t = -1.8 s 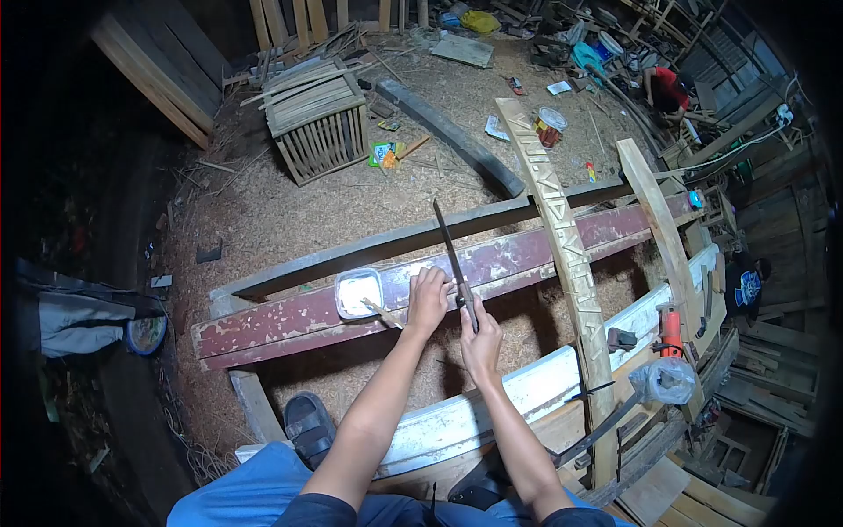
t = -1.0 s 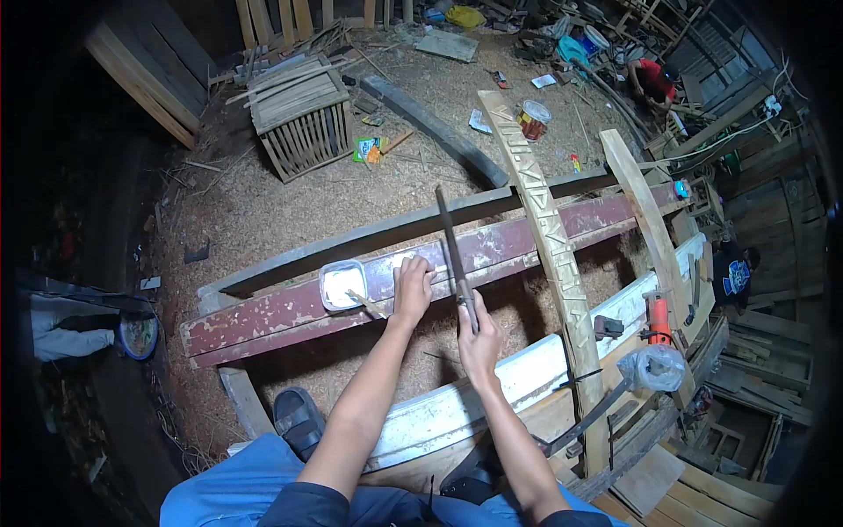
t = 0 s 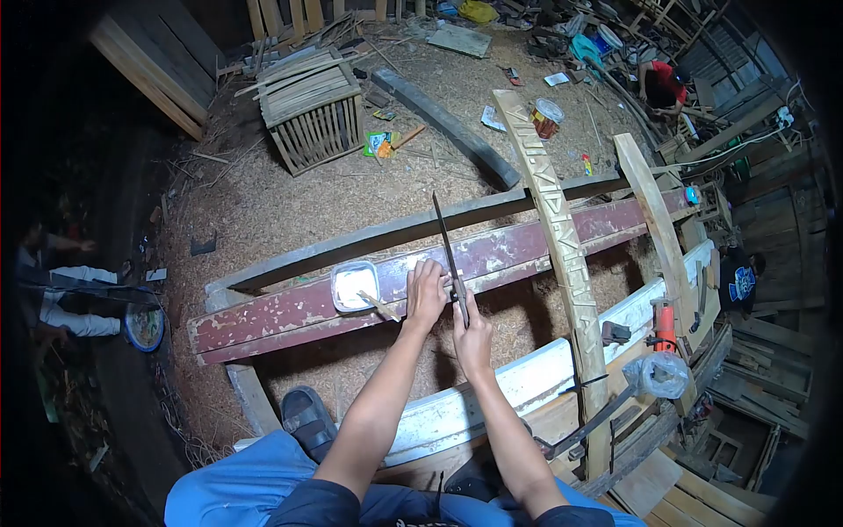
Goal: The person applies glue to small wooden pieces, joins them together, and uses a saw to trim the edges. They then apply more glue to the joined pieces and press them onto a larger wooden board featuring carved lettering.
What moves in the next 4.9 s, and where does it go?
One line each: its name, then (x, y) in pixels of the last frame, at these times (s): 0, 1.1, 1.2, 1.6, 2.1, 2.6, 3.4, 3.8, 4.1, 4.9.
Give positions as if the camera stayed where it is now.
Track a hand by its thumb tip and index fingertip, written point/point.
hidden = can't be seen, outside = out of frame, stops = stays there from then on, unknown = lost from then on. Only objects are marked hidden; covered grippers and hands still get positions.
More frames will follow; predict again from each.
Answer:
hand saw with narrow blade: (450, 261) (453, 259) (450, 259) (454, 268) (453, 267) (451, 264) (456, 297) (464, 279) (448, 265) (451, 282)
right hand: (457, 305)/(468, 286) (461, 297)/(469, 284) (457, 300)/(467, 283) (459, 311)/(470, 295) (461, 310)/(470, 294) (462, 306)/(470, 289) (470, 344)/(477, 323) (475, 319)/(484, 303) (457, 303)/(466, 290) (461, 332)/(472, 315)

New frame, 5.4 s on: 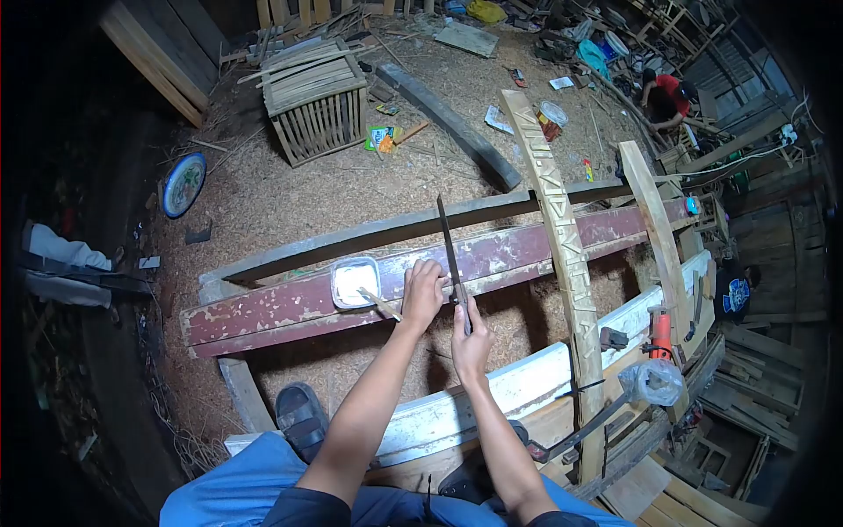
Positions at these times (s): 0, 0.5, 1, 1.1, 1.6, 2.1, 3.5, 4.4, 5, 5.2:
hand saw with narrow blade: (453, 265) (461, 294) (456, 271) (452, 265) (460, 287) (459, 274) (456, 273) (460, 296) (454, 263) (449, 258)
right hand: (459, 306)/(469, 293) (466, 338)/(476, 323) (464, 311)/(473, 296) (462, 305)/(469, 292) (466, 329)/(473, 313) (469, 316)/(479, 299) (464, 313)/(473, 298) (471, 341)/(478, 324) (461, 303)/(470, 290) (459, 298)/(467, 285)

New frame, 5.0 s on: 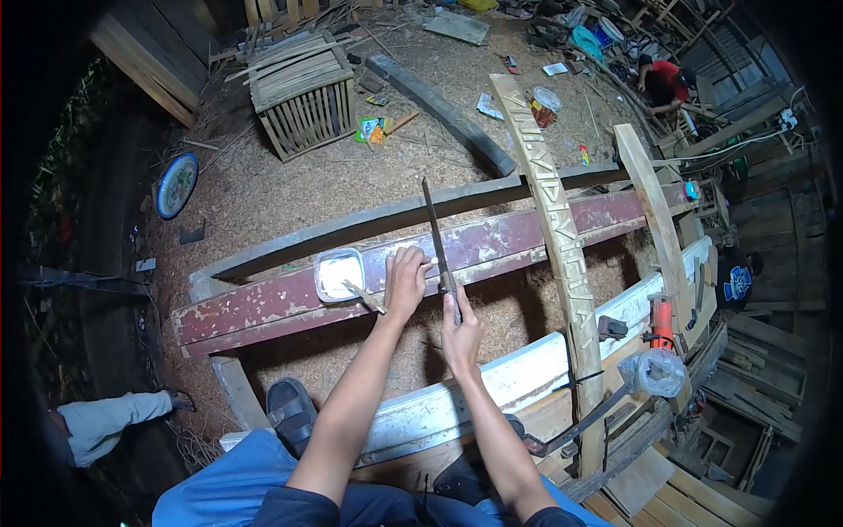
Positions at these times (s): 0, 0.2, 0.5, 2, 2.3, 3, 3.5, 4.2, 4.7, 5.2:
hand saw with narrow blade: (440, 252) (434, 247) (432, 246) (442, 249) (433, 249) (436, 253) (451, 286) (442, 274) stops
right hand: (448, 294)/(458, 279) (445, 288)/(455, 274) (441, 292)/(451, 278) (450, 289)/(460, 274) (442, 293)/(452, 279) (442, 299)/(454, 283) (459, 329)/(469, 313) (451, 317)/(461, 304) (447, 318)/(457, 304) (451, 311)/(459, 299)

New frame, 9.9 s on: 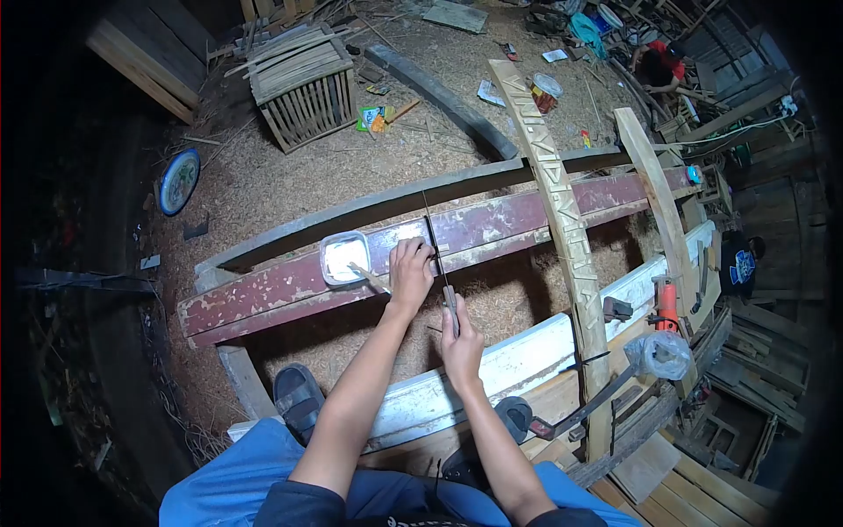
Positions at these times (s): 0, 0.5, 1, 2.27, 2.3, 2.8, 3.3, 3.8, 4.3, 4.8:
hand saw with narrow blade: (440, 263) (437, 249) (441, 262) (441, 258) (438, 251) (443, 264) (436, 243) (441, 255) (441, 256) (437, 241)
right hand: (446, 306)/(457, 287) (444, 292)/(453, 275) (449, 305)/(459, 287) (450, 298)/(460, 279) (449, 294)/(459, 276) (452, 303)/(463, 287) (446, 293)/(454, 277) (449, 297)/(459, 280) (451, 297)/(459, 279) (448, 285)/(455, 268)

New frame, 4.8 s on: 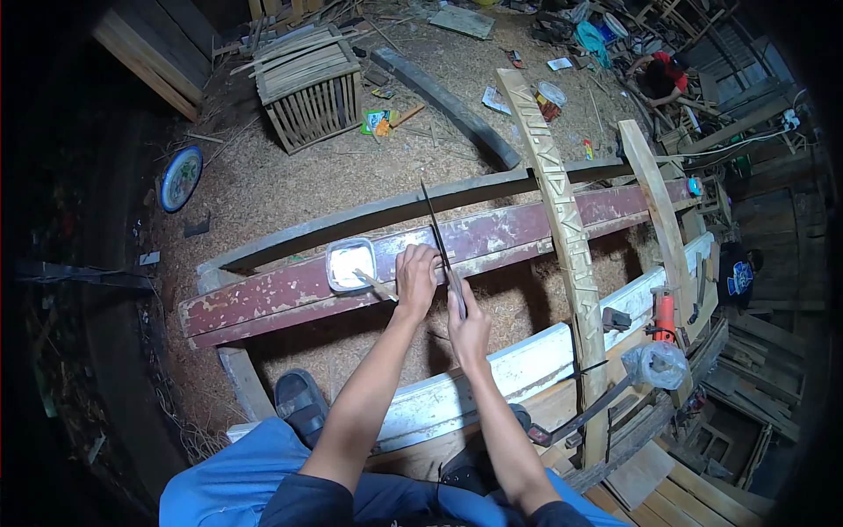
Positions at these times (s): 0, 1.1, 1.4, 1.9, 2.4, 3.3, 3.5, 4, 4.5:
hand saw with narrow blade: (443, 250) (457, 267) (452, 270) (446, 266) (443, 267) (442, 253) (448, 270) (446, 262) (445, 258)
right hand: (453, 294)/(460, 278) (462, 311)/(471, 299) (458, 314)/(469, 300) (452, 310)/(463, 296) (452, 308)/(461, 293) (455, 298)/(459, 283) (463, 311)/(468, 294) (457, 305)/(464, 290) (455, 300)/(461, 285)

